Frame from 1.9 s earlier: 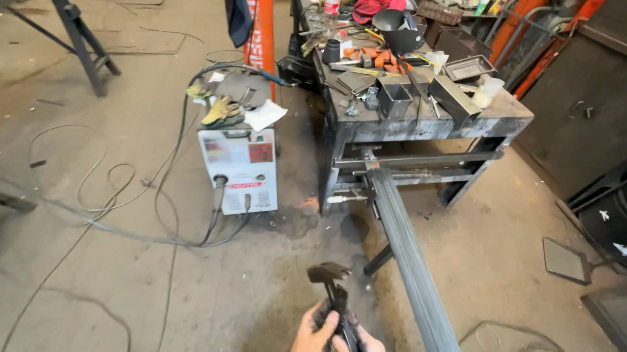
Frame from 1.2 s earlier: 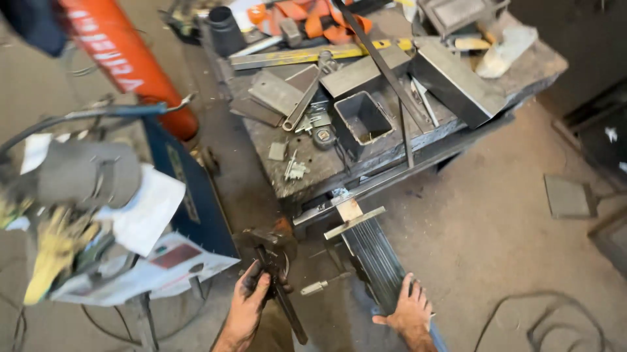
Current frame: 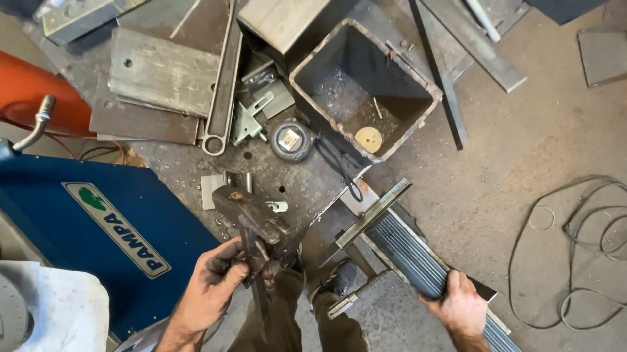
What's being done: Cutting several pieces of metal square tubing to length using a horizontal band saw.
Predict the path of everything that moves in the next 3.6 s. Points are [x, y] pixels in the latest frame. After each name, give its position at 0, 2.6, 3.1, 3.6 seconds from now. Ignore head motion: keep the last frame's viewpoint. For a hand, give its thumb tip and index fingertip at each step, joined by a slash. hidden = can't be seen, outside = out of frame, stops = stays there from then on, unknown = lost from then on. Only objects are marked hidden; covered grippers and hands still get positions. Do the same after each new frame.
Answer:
steel hammer with metal handle: [255, 249] hidden outside outside

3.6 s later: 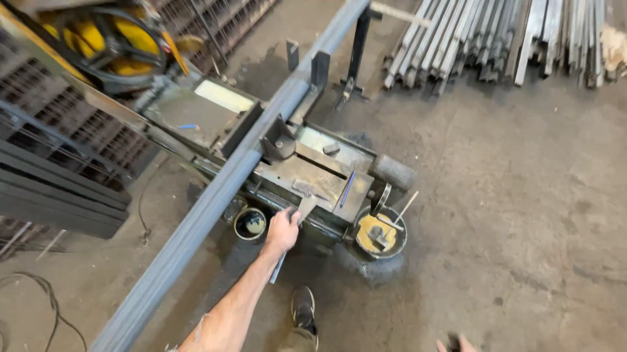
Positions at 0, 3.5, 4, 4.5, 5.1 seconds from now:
steel hammer with metal handle: [296, 217] [307, 303] [310, 173] [311, 168] [309, 179]
short flat metal strip: [306, 207] [311, 306] hidden hidden [319, 179]
vise handwheel with crank: [380, 202] [392, 200] [382, 195] [382, 195] [385, 213]
left hand: [298, 214]/[296, 212] [301, 314]/[299, 310] [308, 178]/[307, 184] [337, 178]/[327, 162] [397, 189]/[396, 186]
right hand: [435, 326]/[447, 315] [392, 219]/[404, 180] [381, 212]/[396, 176] [384, 212]/[398, 176] [387, 234]/[393, 236]

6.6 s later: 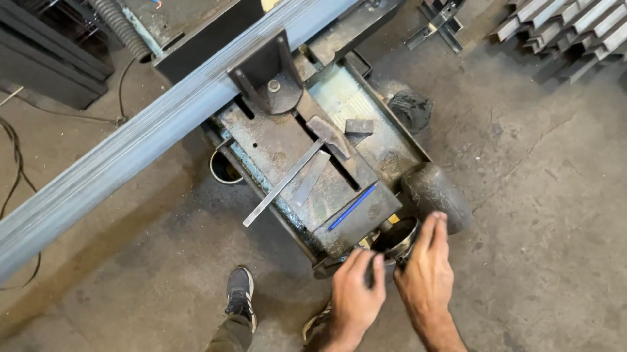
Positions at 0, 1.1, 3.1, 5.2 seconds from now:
vise handwheel with crank: [396, 240] [396, 235] [401, 231] [439, 229]
left hand: [389, 257]/[387, 252] [376, 249]/[375, 244] outside/[189, 341] [238, 276]/[238, 267]
right hand: [395, 252]/[431, 218] [397, 249]/[397, 213] [445, 278]/[433, 284] unknown

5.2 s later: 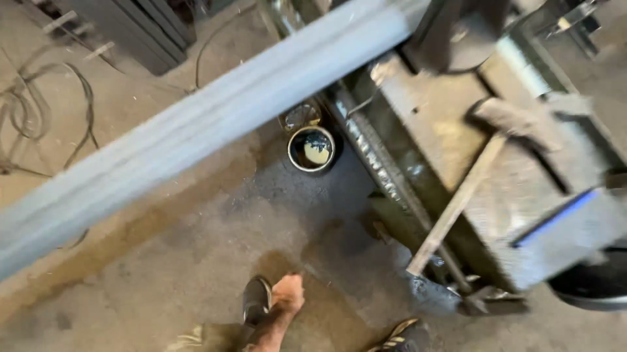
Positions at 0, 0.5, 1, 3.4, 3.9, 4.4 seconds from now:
short flat metal strip: hidden [325, 283] [309, 279] hidden hidden hidden
left hand: [299, 290]/[298, 279] [312, 279]/[316, 272] [299, 288]/[296, 274] unknown

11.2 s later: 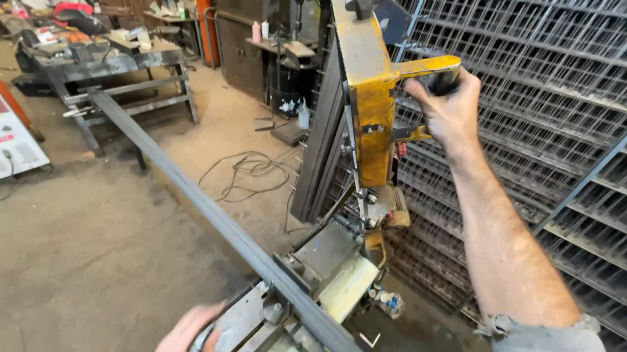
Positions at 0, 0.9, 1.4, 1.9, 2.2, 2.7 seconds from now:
yellow band saw head: [370, 108] [260, 255] [237, 302] [222, 321] [217, 332] outside
left hand: [234, 311]/[233, 286] outside/[238, 347] outside outside outside outside
right hand: [408, 82]/[434, 75] outside/[250, 349] outside outside outside outside

